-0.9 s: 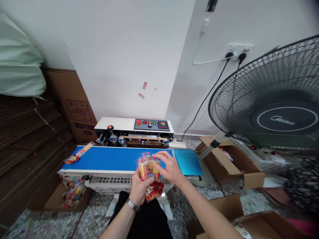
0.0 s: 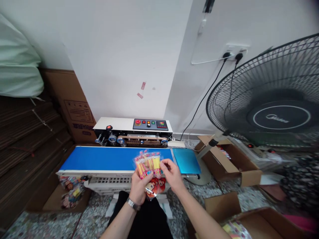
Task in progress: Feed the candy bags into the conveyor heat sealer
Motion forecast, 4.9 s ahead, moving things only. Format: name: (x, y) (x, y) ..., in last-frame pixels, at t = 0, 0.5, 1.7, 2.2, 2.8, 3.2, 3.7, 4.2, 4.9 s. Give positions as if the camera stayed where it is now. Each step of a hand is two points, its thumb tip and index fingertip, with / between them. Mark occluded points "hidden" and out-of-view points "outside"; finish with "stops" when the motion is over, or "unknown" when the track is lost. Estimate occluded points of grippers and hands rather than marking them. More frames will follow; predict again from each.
bunch of candy bags: (147, 174) (146, 177) (145, 177) (148, 180) (146, 177) stops
yellow candy bag: (158, 171) (175, 155) (106, 154) (106, 154) hidden hidden hidden hidden hidden
yellow candy bag: hidden hidden (176, 153) (174, 152) (160, 171) (158, 172) (164, 163) (166, 155) (125, 154)
left hand: (153, 173)/(149, 164) (150, 175)/(145, 166) (151, 175)/(146, 169) (153, 180)/(150, 174) (151, 180)/(152, 170) (150, 181)/(151, 171) (151, 176)/(150, 169) (150, 175)/(148, 169) (150, 174)/(147, 171)
right hand: (162, 163)/(160, 164) (178, 148)/(176, 149) (180, 148)/(178, 147) (180, 148)/(179, 148) (161, 167)/(158, 156) (158, 167)/(153, 160) (167, 159)/(166, 157) (167, 151)/(168, 147) (179, 151)/(178, 153)

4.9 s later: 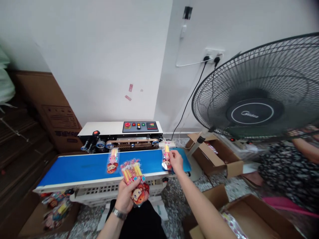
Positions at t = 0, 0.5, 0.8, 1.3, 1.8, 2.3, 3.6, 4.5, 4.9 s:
yellow candy bag: (166, 157) (146, 155) (146, 155) (146, 155) (146, 155) hidden hidden hidden hidden
yellow candy bag: hidden hidden (152, 169) (158, 157) (126, 160) (126, 160) hidden hidden hidden
yellow candy bag: hidden hidden hidden hidden (156, 165) (157, 157) (65, 166) hidden hidden
yellow candy bag: hidden hidden hidden hidden hidden hidden (149, 158) (88, 162) hidden
orange candy bag: hidden hidden hidden hidden hidden hidden (140, 182) (156, 155) (139, 158)
left hand: (140, 179)/(138, 175) (142, 176)/(138, 168) (140, 176)/(136, 168) (140, 177)/(135, 172) (143, 177)/(139, 170) (143, 176)/(139, 171) (137, 170)/(139, 169) (139, 181)/(139, 176) (162, 198)/(161, 189)
right hand: (170, 152)/(168, 153) (151, 160)/(149, 158) (156, 160)/(153, 159) (161, 149)/(160, 148) (156, 159)/(155, 157) (159, 151)/(159, 147) (151, 158)/(150, 152) (156, 152)/(158, 148) (215, 183)/(213, 173)

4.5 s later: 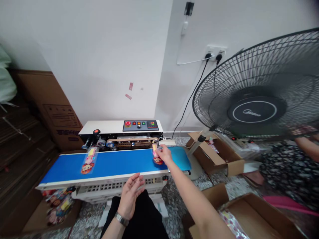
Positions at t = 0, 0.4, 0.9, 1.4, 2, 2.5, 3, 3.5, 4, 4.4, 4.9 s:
orange candy bag: (157, 153) (139, 157) hidden hidden hidden hidden hidden hidden hidden hidden hidden
bunch of mixed-color candy bags: hidden hidden hidden hidden outside outside (170, 204) (150, 183) (140, 178) (140, 176) (139, 176)
pink candy bag: hidden hidden hidden hidden hidden hidden hidden (164, 180) (168, 156) (154, 156) (122, 158)
yellow candy bag: hidden hidden hidden hidden hidden hidden hidden (154, 181) (144, 176) (144, 174) (155, 165)
left hand: (139, 179)/(139, 174) (163, 196)/(162, 188) (182, 217)/(180, 207) (181, 219)/(179, 208) (183, 221)/(180, 209) outside/(220, 220) (174, 217)/(172, 201) (156, 186)/(152, 173) (143, 180)/(138, 171) (144, 178)/(140, 169) (144, 175)/(140, 167)
right hand: (157, 150)/(158, 146) (215, 182)/(213, 172) outside outside outside outside (184, 218)/(183, 180) (165, 176)/(165, 171) (167, 149)/(169, 147) (155, 151)/(157, 147) (159, 153)/(159, 153)

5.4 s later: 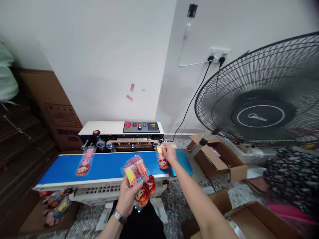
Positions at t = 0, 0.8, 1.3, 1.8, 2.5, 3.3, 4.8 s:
yellow candy bag: (162, 158) (110, 160) (110, 160) hidden hidden hidden hidden
orange candy bag: (144, 175) (168, 157) (141, 154) (141, 154) (141, 154) hidden hidden
pink candy bag: hidden hidden hidden (167, 160) (137, 154) (137, 154) hidden
left hand: (142, 181)/(137, 170) (142, 180)/(138, 170) (145, 179)/(140, 169) (142, 179)/(138, 170) (146, 177)/(142, 169) (142, 187)/(143, 176) (141, 181)/(139, 173)
right hand: (164, 148)/(162, 147) (170, 149)/(169, 151) (151, 160)/(150, 161) (170, 150)/(168, 152) (149, 167)/(148, 167) (153, 168)/(152, 154) (154, 167)/(154, 165)

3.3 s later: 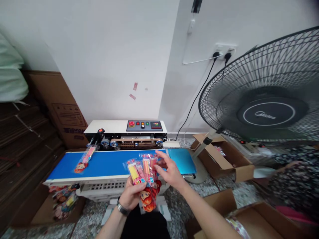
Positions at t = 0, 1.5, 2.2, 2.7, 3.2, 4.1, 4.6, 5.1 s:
pink candy bag: hidden (155, 170) (154, 157) (122, 158) (122, 158) hidden hidden hidden
orange candy bag: (149, 175) (146, 172) (147, 171) (171, 157) (150, 155) (150, 155) (150, 155) hidden
pink candy bag: hidden hidden hidden hidden (149, 176) (152, 155) (118, 159) (118, 159)
left hand: (146, 184)/(147, 174) (145, 179)/(143, 171) (146, 176)/(143, 168) (144, 177)/(141, 173) (145, 175)/(142, 168) (145, 174)/(142, 167) (147, 174)/(146, 167) (144, 173)/(146, 170)
right hand: (156, 167)/(155, 153) (157, 166)/(157, 164) (158, 154)/(158, 151) (173, 151)/(172, 152) (154, 160)/(153, 155) (153, 160)/(152, 154) (150, 169)/(147, 158) (149, 169)/(145, 161)

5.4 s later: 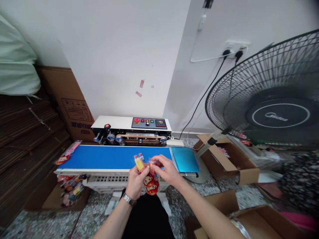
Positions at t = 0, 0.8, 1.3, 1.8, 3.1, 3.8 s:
orange candy bag: (153, 177) (172, 156) (157, 155) (126, 154) hidden hidden
yellow candy bag: hidden (148, 172) (150, 172) (152, 170) (170, 154) (136, 162)
left hand: (149, 167)/(150, 165) (150, 170)/(147, 164) (145, 164)/(149, 163) (144, 160)/(146, 162) (143, 175)/(143, 171) (150, 190)/(150, 186)
right hand: (153, 166)/(150, 160) (171, 151)/(172, 149) (158, 152)/(159, 146) (151, 170)/(150, 165) (169, 148)/(170, 146) outside

